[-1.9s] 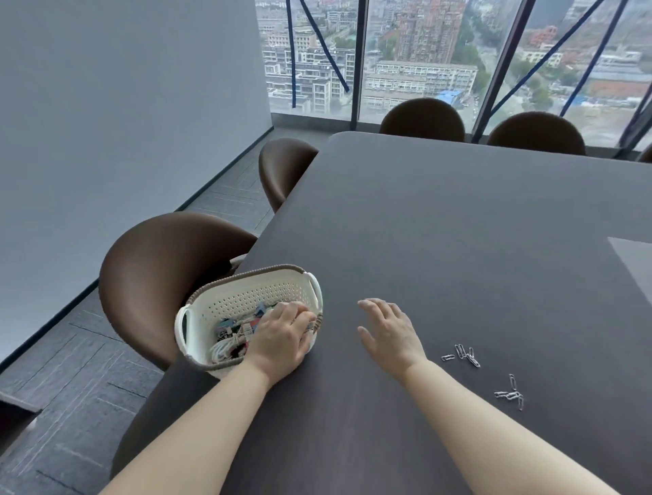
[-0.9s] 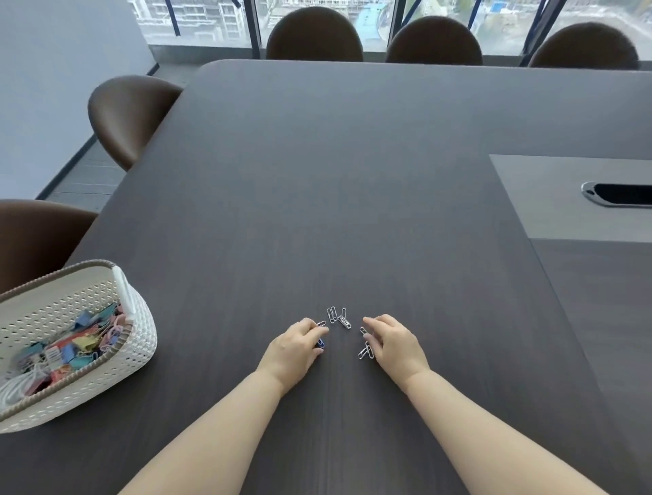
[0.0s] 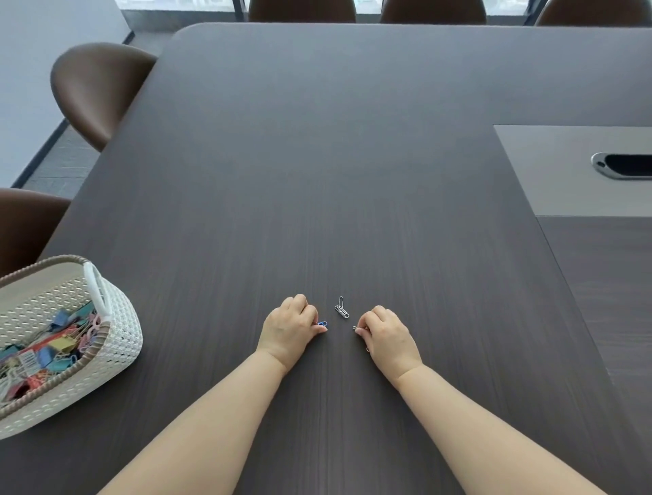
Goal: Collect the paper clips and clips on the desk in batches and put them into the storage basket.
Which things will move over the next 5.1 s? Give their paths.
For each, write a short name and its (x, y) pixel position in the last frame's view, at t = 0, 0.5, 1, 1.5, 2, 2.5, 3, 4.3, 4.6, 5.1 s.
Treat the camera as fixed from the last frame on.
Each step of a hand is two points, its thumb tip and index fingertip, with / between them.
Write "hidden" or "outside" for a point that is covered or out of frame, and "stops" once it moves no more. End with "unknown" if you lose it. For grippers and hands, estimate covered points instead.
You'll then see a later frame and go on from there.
bunch of paper clips: (322, 325) (318, 324) (317, 325) (320, 327) (308, 333) (306, 339) hidden (325, 326) (265, 328) hidden
bunch of silver paper clips: (359, 331) (373, 341) (372, 349) (369, 345) (374, 350) (379, 349) hidden hidden (334, 336) hidden
left hand: (319, 345)/(305, 333) (313, 342)/(308, 328) (316, 317)/(311, 308) (319, 319)/(311, 321) (299, 328)/(308, 327) (307, 330)/(301, 331) (321, 310)/(320, 312) (321, 323)/(315, 332) (256, 339)/(268, 326) (188, 362)/(181, 391)
right hand: (357, 337)/(363, 336) (377, 311)/(365, 307) (368, 331)/(385, 341) (371, 332)/(373, 335) (386, 338)/(372, 343) (369, 348)/(376, 351) (402, 340)/(380, 330) (403, 335)/(389, 327) (343, 330)/(344, 332) (326, 343)/(343, 348)

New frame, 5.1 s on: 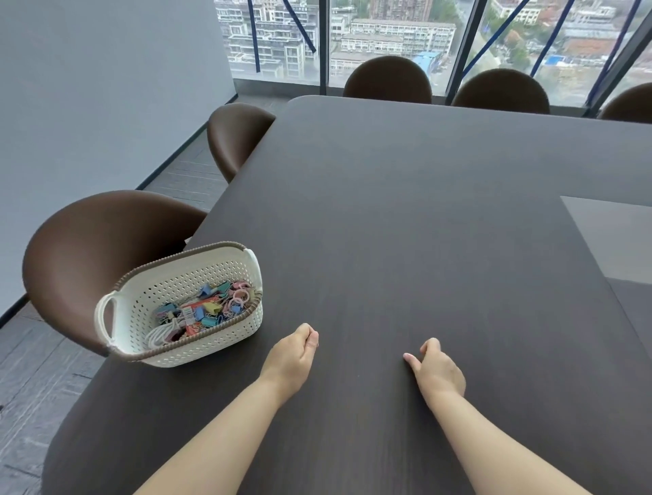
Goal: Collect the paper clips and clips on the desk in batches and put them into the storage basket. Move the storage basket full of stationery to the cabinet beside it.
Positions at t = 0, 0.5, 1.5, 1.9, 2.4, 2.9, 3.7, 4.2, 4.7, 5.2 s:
white perforated storage basket: (185, 305) (185, 305) (185, 305) (185, 305) (185, 305) (198, 305) (47, 395) outside outside outside
bunch of silver paper clips: hidden hidden (393, 390) (315, 307) hidden hidden hidden hidden hidden hidden
left hand: (316, 331)/(312, 350) (302, 336)/(294, 353) (315, 352)/(308, 369) (250, 313)/(243, 335) (164, 300)/(171, 272) (141, 325)/(135, 302) outside outside unknown
right hand: (410, 349)/(425, 357) (396, 369)/(408, 384) (400, 390)/(404, 393) (315, 310)/(320, 316) (216, 291)/(203, 274) (226, 286)/(232, 251) (86, 365)/(97, 307) outside outside outside

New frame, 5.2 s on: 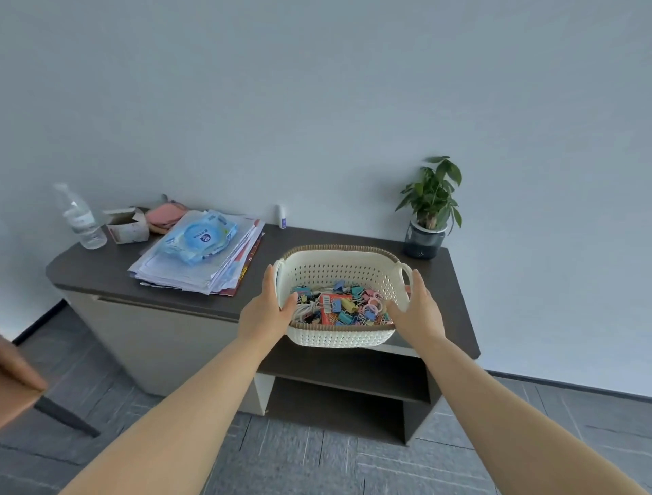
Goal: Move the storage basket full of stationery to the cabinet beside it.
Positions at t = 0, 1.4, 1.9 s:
white perforated storage basket: (341, 297) (344, 223) (347, 218)
left hand: (294, 290)/(271, 258) (320, 221)/(308, 204) (325, 208)/(307, 188)
right hand: (385, 298)/(412, 266) (375, 230)/(393, 216) (374, 214)/(394, 197)

